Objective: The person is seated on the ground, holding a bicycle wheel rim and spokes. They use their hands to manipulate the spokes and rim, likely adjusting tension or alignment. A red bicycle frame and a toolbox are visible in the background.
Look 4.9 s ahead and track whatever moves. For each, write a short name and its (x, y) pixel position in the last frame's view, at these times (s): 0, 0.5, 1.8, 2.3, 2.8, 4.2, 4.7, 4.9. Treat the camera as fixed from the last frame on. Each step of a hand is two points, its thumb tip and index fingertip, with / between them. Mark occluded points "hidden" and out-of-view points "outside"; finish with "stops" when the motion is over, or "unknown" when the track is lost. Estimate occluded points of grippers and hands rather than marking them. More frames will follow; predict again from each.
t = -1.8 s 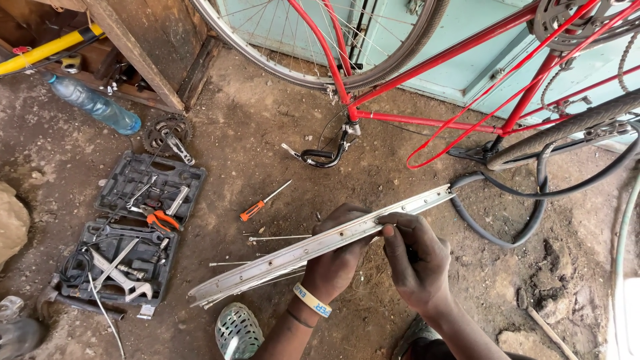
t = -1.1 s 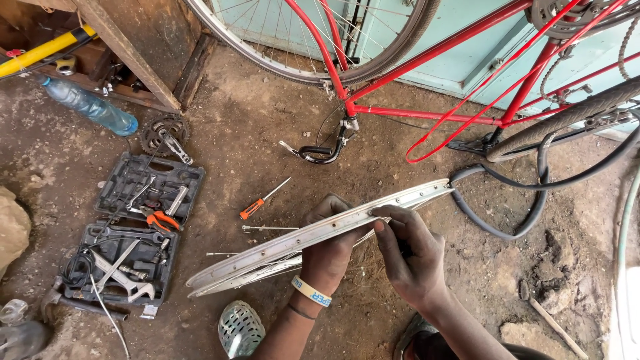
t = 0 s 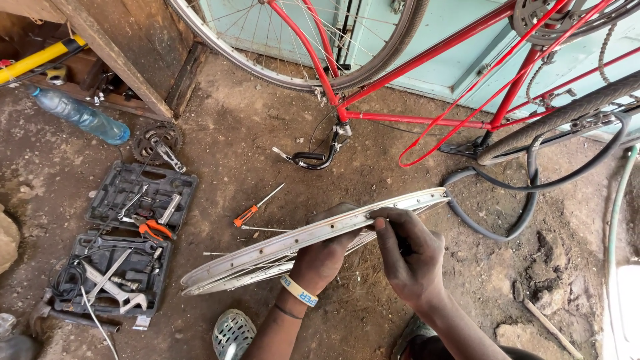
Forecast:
silver bicycle wheel rim with spokes: (314, 241) (313, 240) (313, 242) (315, 240) (317, 240) (313, 241) (321, 251) (315, 262)
left hand: (370, 222)/(373, 220) (373, 224)/(362, 221) (368, 220)/(351, 226) (369, 223)/(375, 216) (368, 224)/(370, 216) (368, 222)/(353, 224) (395, 233)/(392, 236) (407, 243)/(404, 245)
right hand: (380, 222)/(372, 217) (377, 224)/(371, 221) (371, 229)/(366, 221) (375, 226)/(372, 217) (376, 225)/(374, 218) (370, 228)/(366, 220) (395, 235)/(398, 238) (405, 241)/(412, 251)

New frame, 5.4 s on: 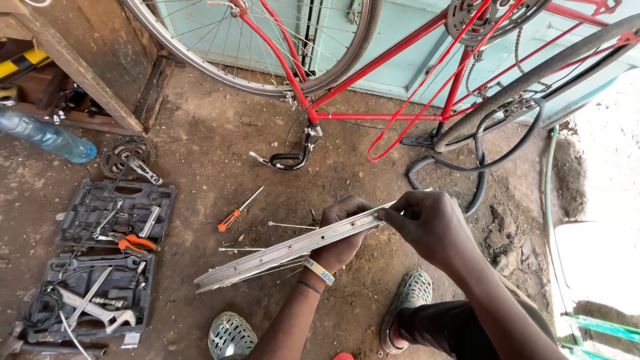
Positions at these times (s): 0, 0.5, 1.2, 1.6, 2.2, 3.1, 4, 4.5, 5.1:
silver bicycle wheel rim with spokes: (310, 243) (310, 251) (313, 252) (313, 251) (323, 261) (319, 261) (345, 249) (343, 245) (353, 227)
left hand: (376, 218)/(378, 215) (391, 227)/(386, 221) (391, 231)/(381, 220) (380, 229)/(379, 218) (394, 247)/(394, 233) (390, 233)/(395, 243) (389, 235)/(394, 233) (372, 236)/(383, 243) (378, 235)/(386, 241)
right hand: (386, 218)/(389, 219) (390, 225)/(394, 223) (402, 201)/(401, 221) (385, 219)/(390, 220) (395, 241)/(400, 240) (406, 233)/(408, 228) (412, 227)/(408, 219) (407, 225)/(410, 225) (429, 192)/(431, 191)

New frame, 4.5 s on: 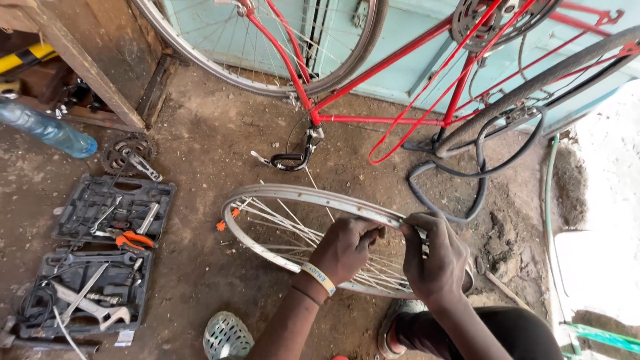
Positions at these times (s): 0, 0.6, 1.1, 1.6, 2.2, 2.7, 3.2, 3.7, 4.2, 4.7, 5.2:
silver bicycle wheel rim with spokes: (342, 241) (353, 223) (343, 220) (338, 219) stops
left hand: (371, 234)/(382, 240) (378, 233)/(386, 238) (368, 216)/(378, 219) (362, 221)/(374, 218) (367, 220)/(378, 216) (368, 220)/(382, 219) (371, 220)/(381, 220) (368, 220)/(385, 216) (367, 222)/(380, 215) stops
right hand: (408, 222)/(411, 222) (430, 190)/(432, 189) (413, 196)/(411, 195) (389, 208)/(386, 208) (388, 206)/(385, 207) (384, 213)/(395, 220) (381, 211)/(385, 210) (388, 209)/(390, 216) (388, 206)/(386, 209) (380, 209)/(390, 214) (376, 206)/(383, 203)

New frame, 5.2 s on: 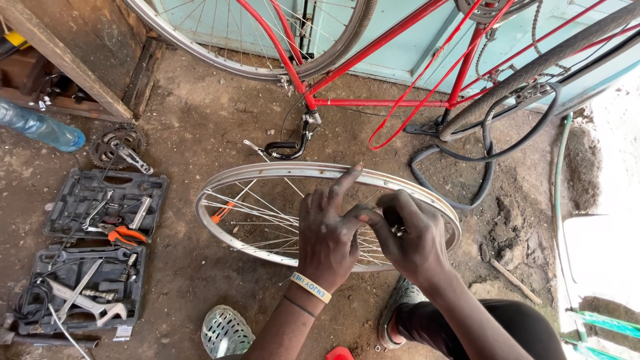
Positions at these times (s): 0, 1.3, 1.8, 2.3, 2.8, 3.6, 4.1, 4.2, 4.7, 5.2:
silver bicycle wheel rim with spokes: (327, 217) (311, 198) (312, 193) (295, 208) (285, 215) (296, 201) (289, 208) stops
small metal spoke wrench: (398, 230) hidden hidden (398, 180) (412, 191) (400, 195) stops
left hand: (360, 218)/(370, 216) (302, 188)/(304, 189) (211, 195)/(189, 188) (325, 183)/(334, 171) (338, 184)/(352, 189) (321, 180)/(332, 175) (333, 190)/(328, 189) (336, 191)/(325, 195) (334, 188)/(336, 190) (331, 192)/(338, 184)
right hand: (368, 208)/(376, 204) (377, 153)/(387, 149) (381, 152)/(389, 151) (365, 162)/(370, 157) (383, 166)/(383, 164) (368, 179)/(368, 180) (373, 187)/(372, 179) stops

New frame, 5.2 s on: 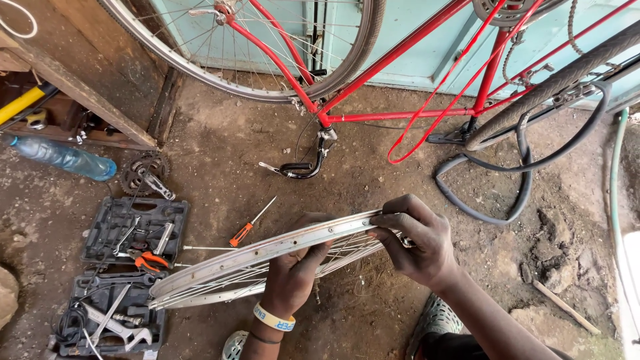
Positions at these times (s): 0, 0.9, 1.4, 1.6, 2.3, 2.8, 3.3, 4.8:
small metal spoke wrench: (406, 241) (401, 240) (399, 235) (400, 236) (419, 189) (403, 219) (406, 215) hidden
right hand: (372, 230)/(373, 223) (364, 231)/(368, 221) (362, 229)/(368, 215) (367, 227)/(370, 215) (404, 200)/(407, 184) (363, 233)/(371, 206) (370, 234)/(384, 192) (351, 240)/(357, 230)

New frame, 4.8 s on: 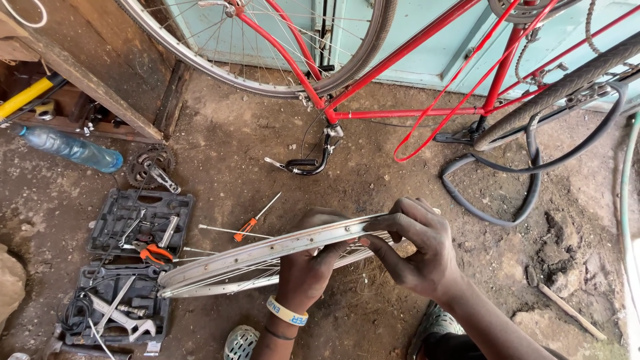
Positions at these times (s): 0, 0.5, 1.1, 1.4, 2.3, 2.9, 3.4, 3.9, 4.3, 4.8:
silver bicycle wheel rim with spokes: (293, 255) (293, 257) (295, 255) (290, 258) (277, 271) (283, 265) (281, 269) stops
left hand: (352, 233)/(349, 228) (353, 235)/(349, 231) (356, 236)/(343, 230) (353, 232)/(355, 232) (357, 242)/(368, 239) (356, 242)/(367, 243) (354, 243)/(366, 246) (356, 250)/(365, 243) (356, 250)/(365, 247) (356, 249)/(365, 249)
right hand: (361, 238)/(367, 228) (362, 240)/(368, 231) (366, 239)/(370, 230) (358, 232)/(366, 230) (352, 243)/(354, 231) (394, 223)/(391, 216) (381, 234)/(366, 245) (362, 256)/(352, 251) (360, 262)/(349, 254) (358, 263)/(345, 259)

